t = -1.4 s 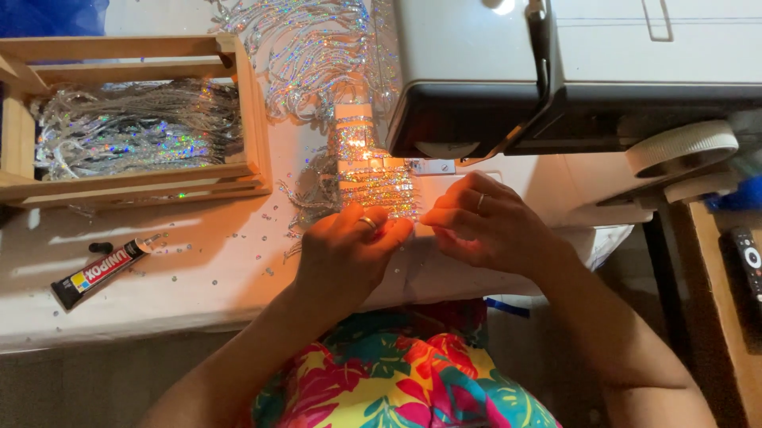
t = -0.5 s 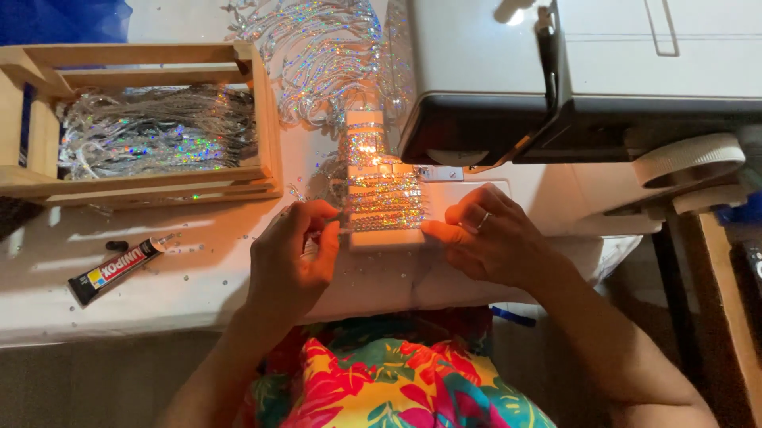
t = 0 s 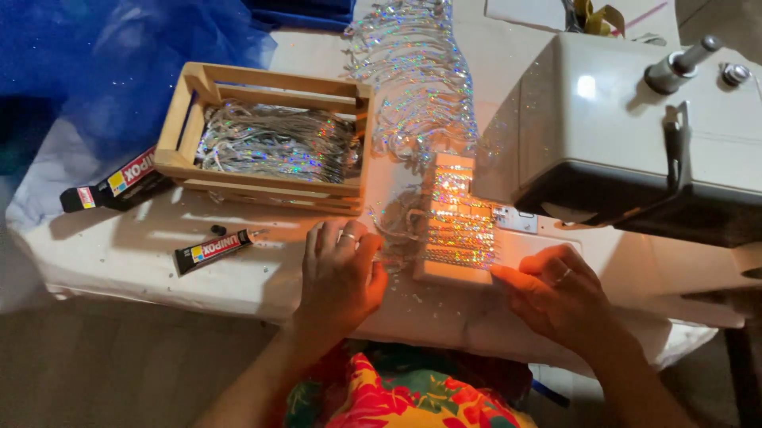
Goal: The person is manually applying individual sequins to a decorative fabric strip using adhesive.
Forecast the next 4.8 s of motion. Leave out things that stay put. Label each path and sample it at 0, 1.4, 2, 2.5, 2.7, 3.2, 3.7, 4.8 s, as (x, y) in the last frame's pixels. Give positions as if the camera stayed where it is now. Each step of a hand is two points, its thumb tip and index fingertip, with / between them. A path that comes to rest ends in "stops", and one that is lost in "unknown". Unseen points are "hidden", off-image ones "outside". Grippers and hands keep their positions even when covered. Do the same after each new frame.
silver sequin strand: hidden (314, 118) (234, 48) (414, 292) (422, 307) (440, 342) (443, 316) (453, 266)
left hand: (372, 260)/(376, 250) (307, 117)/(308, 112) (207, 44)/(208, 50) (411, 291)/(400, 300) (427, 306)/(422, 309) (440, 342)/(442, 347) (462, 324)/(463, 324) (447, 269)/(439, 263)
right hand: (508, 288)/(500, 273) (597, 260)/(597, 263) (597, 302)/(586, 288) (450, 342)/(456, 313) (442, 332)/(442, 307) (466, 338)/(464, 330) (483, 336)/(484, 307) (493, 271)/(508, 281)

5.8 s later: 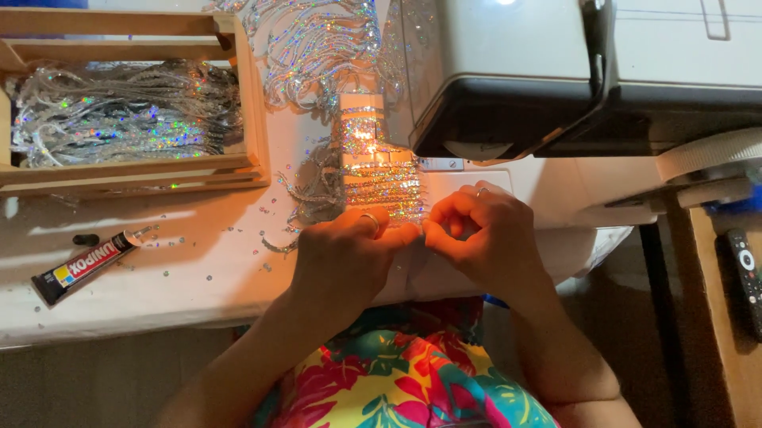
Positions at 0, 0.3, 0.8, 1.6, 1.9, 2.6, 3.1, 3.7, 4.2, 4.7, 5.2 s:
silver sequin strand: (405, 221) (407, 221) (409, 220) (409, 219) (407, 220) (378, 225) stops
silver sequin strand: hidden hidden hidden hidden hidden hidden hidden hidden (215, 81) (146, 57) (187, 182)
left hand: (390, 236)/(398, 245) (390, 233)/(395, 246) (392, 233)/(404, 240) (387, 226)/(402, 238) (376, 231)/(398, 229) (296, 206)/(297, 202) (213, 173)/(207, 185) (213, 92)/(208, 83) (210, 91)/(214, 85) (125, 62)/(127, 59) (138, 209)/(138, 174)
right hand: (423, 223)/(438, 228) (443, 226)/(451, 214) (451, 249)/(433, 223) (448, 247)/(431, 224) (449, 239)/(426, 225) (445, 235)/(424, 224) (449, 234)/(427, 227) (452, 232)/(428, 227) (452, 235)/(429, 227) (456, 236)/(440, 221) (462, 253)/(458, 244)

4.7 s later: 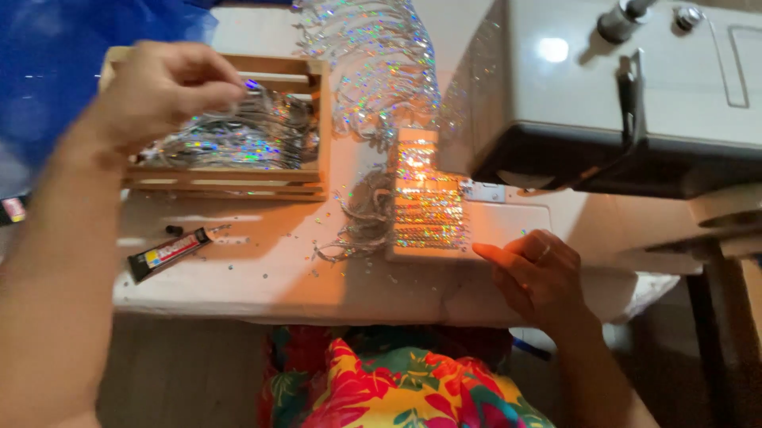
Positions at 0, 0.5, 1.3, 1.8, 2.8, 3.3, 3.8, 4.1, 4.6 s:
silver sequin strand: (254, 90) (278, 188) (431, 297) (427, 298) (433, 298) (443, 254) stops
left hand: (238, 93)/(240, 91) (244, 204)/(248, 178) (437, 301)/(435, 304) (437, 304)/(434, 307) (448, 301)/(447, 308) (440, 263)/(460, 263) stops
right hand: (493, 263)/(478, 247) (497, 280)/(495, 270) (459, 311)/(450, 303) (441, 319)/(441, 304) (452, 301)/(472, 296) (480, 261)/(487, 262) (483, 259)/(485, 265) (486, 257)/(485, 267) (485, 265)/(482, 264)

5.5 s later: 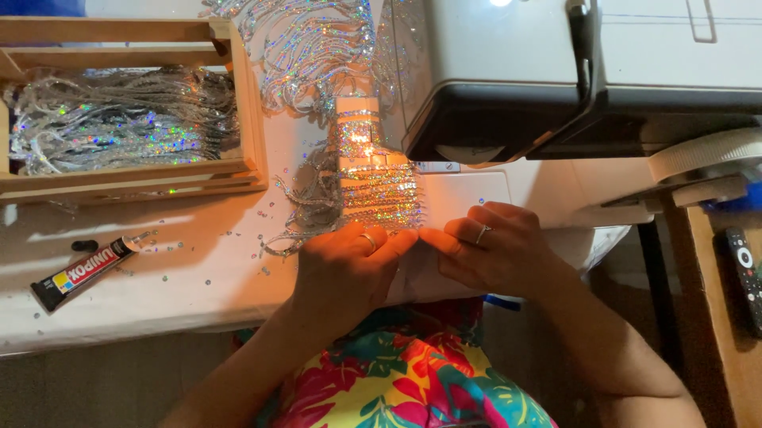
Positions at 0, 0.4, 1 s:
silver sequin strand: (393, 231) (375, 240) (374, 236)
left hand: (399, 247)/(410, 239) (336, 232)/(347, 215) (306, 212)/(305, 202)

